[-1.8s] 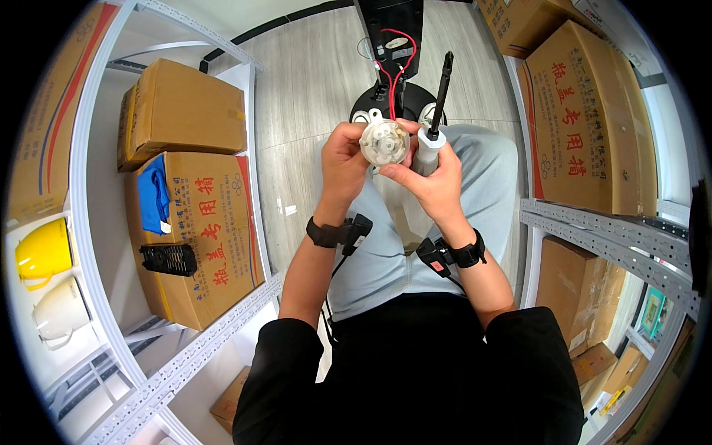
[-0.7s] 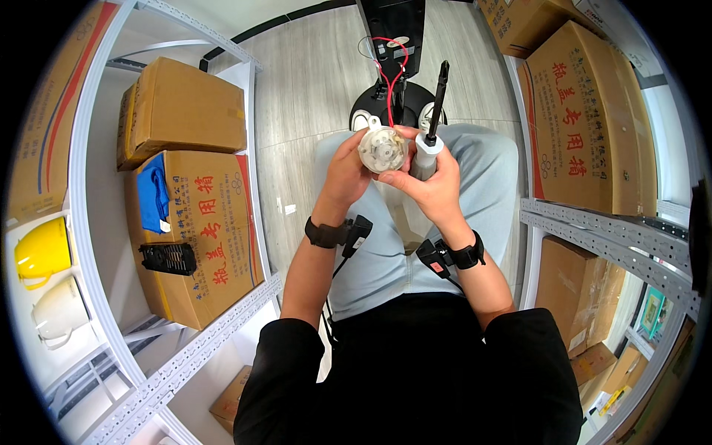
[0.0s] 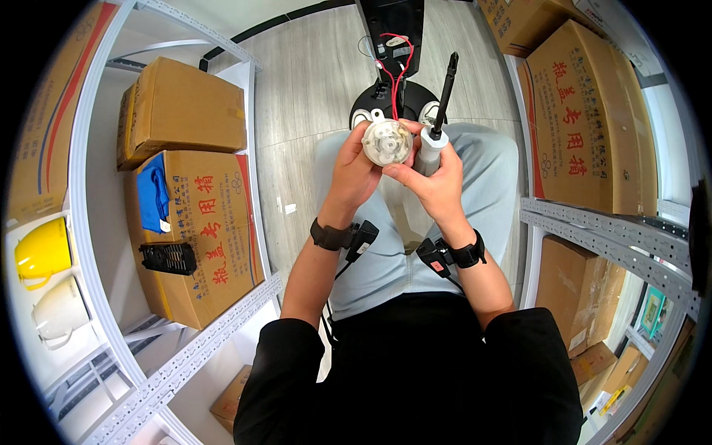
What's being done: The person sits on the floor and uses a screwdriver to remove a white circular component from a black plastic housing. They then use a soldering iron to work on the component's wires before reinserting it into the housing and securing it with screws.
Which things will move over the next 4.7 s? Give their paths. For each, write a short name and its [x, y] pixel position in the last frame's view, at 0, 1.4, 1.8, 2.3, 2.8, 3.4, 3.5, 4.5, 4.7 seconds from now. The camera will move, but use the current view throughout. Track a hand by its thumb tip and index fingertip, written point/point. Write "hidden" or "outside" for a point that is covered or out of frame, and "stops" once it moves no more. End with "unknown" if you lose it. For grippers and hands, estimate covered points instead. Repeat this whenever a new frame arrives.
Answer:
white round timer with red wires: [387, 142] [401, 138] [393, 147] stops
left hand: [377, 139]/[385, 124] [383, 140]/[383, 133] [377, 138]/[391, 137] [378, 139]/[397, 135] [379, 139]/[396, 139] [375, 137]/[393, 128] [374, 138]/[393, 129] [377, 136]/[396, 136] [383, 136]/[405, 132]
right hand: [381, 169]/[399, 126] [398, 161]/[407, 126] [388, 173]/[400, 131] stops

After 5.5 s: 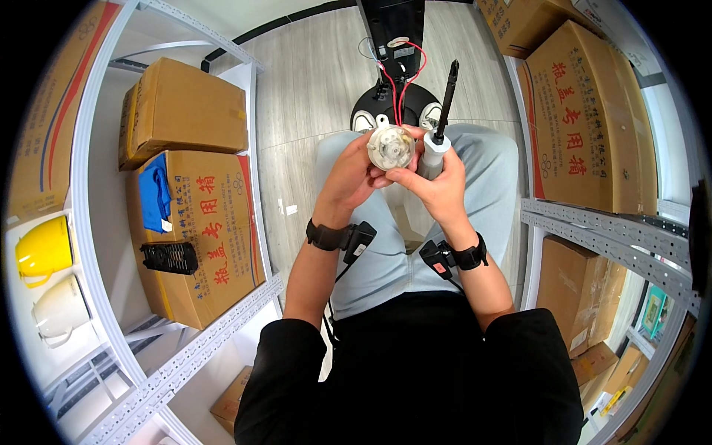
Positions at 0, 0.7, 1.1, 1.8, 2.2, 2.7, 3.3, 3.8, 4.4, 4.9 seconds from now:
white round timer with red wires: [392, 147] [391, 145] [397, 145] [398, 144] [390, 152] [390, 155] [404, 128] stops
gray-handled screwdriver: [438, 138] [440, 135] [447, 130] [451, 131] [442, 139] [440, 143] [431, 120] [429, 122] [434, 126] [438, 130]
left hand: [386, 139]/[410, 134] [382, 136]/[405, 126] [387, 149]/[381, 141] [386, 145]/[388, 138] [372, 137]/[397, 137] [373, 142]/[396, 143] [401, 142]/[393, 103] [399, 142]/[391, 111] [396, 137]/[378, 101] [384, 136]/[367, 104]
right hand: [386, 173]/[401, 132] [385, 172]/[400, 130] [390, 171]/[405, 128] [394, 171]/[408, 129] [385, 179]/[401, 135] [385, 181]/[401, 137] [415, 134]/[408, 139] [412, 132]/[410, 137] [411, 141]/[414, 141] [418, 145]/[416, 146]

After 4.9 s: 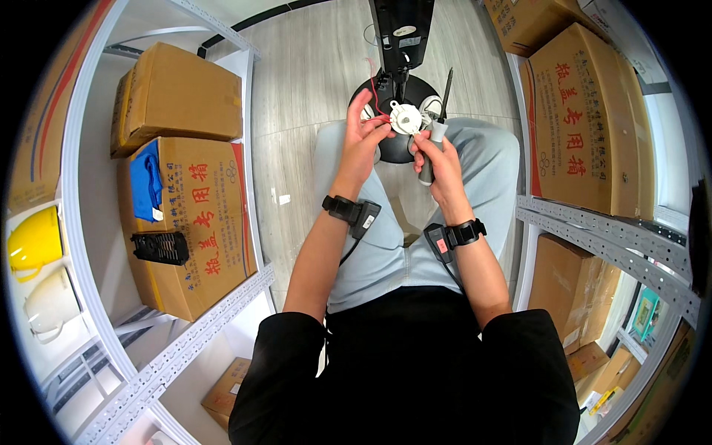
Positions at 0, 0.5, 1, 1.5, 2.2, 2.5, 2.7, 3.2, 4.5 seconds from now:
white round timer with red wires: [406, 119] [401, 118] [402, 119] [411, 125] [410, 130] stops
left hand: [386, 126]/[368, 93] [391, 128]/[375, 97] [391, 128]/[388, 108] [402, 135]/[398, 110] [391, 132]/[371, 108] [400, 136]/[401, 120] stops
right hand: [419, 137]/[418, 137] [412, 140]/[411, 137] [418, 140]/[419, 126] [413, 136]/[419, 117] [413, 134]/[419, 123] [410, 135]/[414, 122] stops

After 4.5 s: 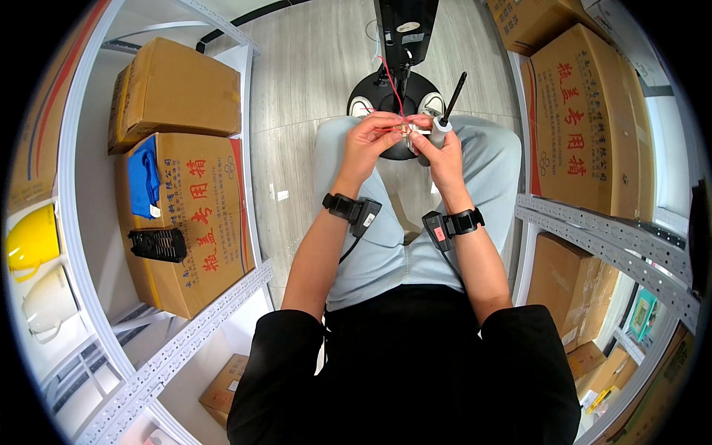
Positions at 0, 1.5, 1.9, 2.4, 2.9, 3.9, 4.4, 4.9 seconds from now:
white round timer with red wires: [412, 133] [412, 127] [418, 129] [409, 118] [402, 120] [397, 126] [378, 105] [354, 87]
gray-handled screwdriver: [443, 122] [437, 123] [440, 113] [446, 112] [436, 114] [427, 127] [444, 117] [450, 126]
left hand: [398, 136]/[398, 121] [394, 135]/[392, 124] [402, 142]/[405, 129] [394, 132]/[391, 101] [392, 129]/[389, 102] [385, 132]/[380, 99] [358, 107]/[371, 97] [336, 93]/[346, 86]
right hand: [413, 133]/[413, 121] [413, 136]/[414, 119] [424, 120]/[416, 120] [415, 126]/[421, 110] [403, 134]/[413, 115] [398, 142]/[410, 121] [418, 130]/[424, 116] [442, 129]/[435, 126]

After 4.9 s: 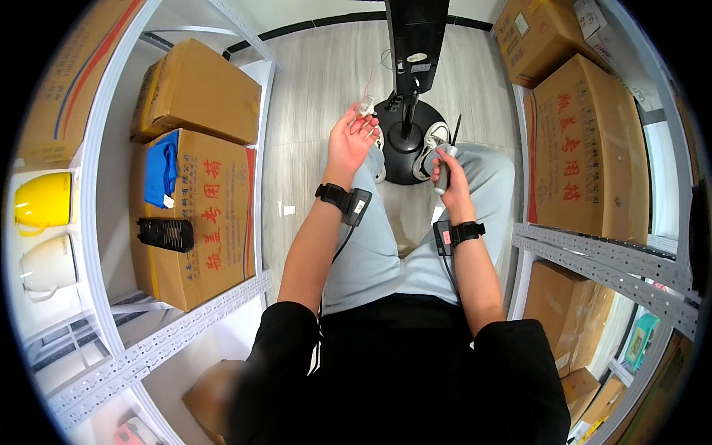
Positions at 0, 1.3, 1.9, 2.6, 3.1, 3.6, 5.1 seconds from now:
white round timer with red wires: [366, 108] [361, 93] [350, 90] hidden hidden [384, 110] [387, 109]
gray-handled screwdriver: [451, 150] [416, 122] [447, 144] [444, 146] [444, 147] stops
left hand: [350, 112]/[360, 107] [349, 101]/[357, 98] [352, 98]/[362, 97] [363, 104]/[369, 106] [374, 111]/[377, 113] [376, 110]/[381, 112] [183, 238]/[186, 228]
right hand: [443, 152]/[437, 150] [409, 138]/[412, 122] [443, 157]/[439, 149] [439, 158]/[436, 152] [440, 159]/[437, 152] [441, 160]/[438, 152] [447, 151]/[443, 147]

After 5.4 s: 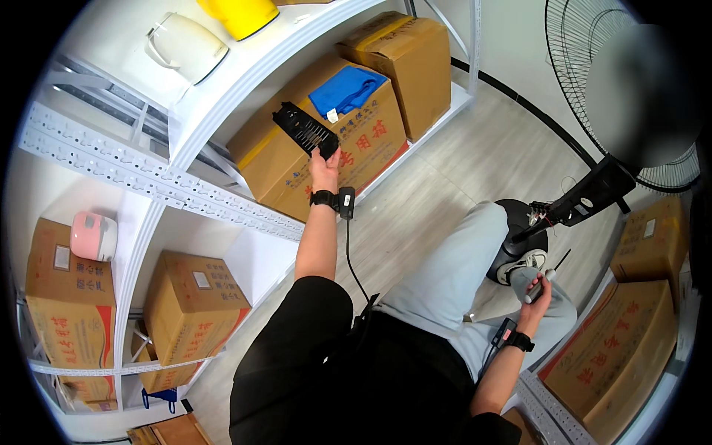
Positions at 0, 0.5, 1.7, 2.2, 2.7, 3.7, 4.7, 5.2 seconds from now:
white round timer with red wires: [535, 215] [535, 215] [535, 215] [535, 215] [535, 215] [538, 215] [519, 203] [519, 197]
gray-handled screwdriver: [550, 275] [553, 275] [543, 262] [530, 263] [525, 262] [537, 232] [547, 208] [545, 209]
black plastic housing panel: [306, 130] [367, 111] [541, 196] [517, 194] [510, 193] [496, 183] [502, 194] [512, 200]
left hand: [320, 148]/[325, 143] [387, 144]/[380, 135] [502, 207]/[508, 209] [491, 182]/[492, 181] [484, 177]/[508, 195] [474, 172]/[496, 191] [497, 185]/[506, 194] [516, 206]/[518, 200]
right hand: [547, 278]/[547, 272] [546, 276]/[544, 274] [527, 259]/[537, 244] [516, 263]/[525, 247] [508, 264]/[517, 247] [530, 238]/[538, 221] [533, 210]/[532, 207] [530, 213]/[531, 202]

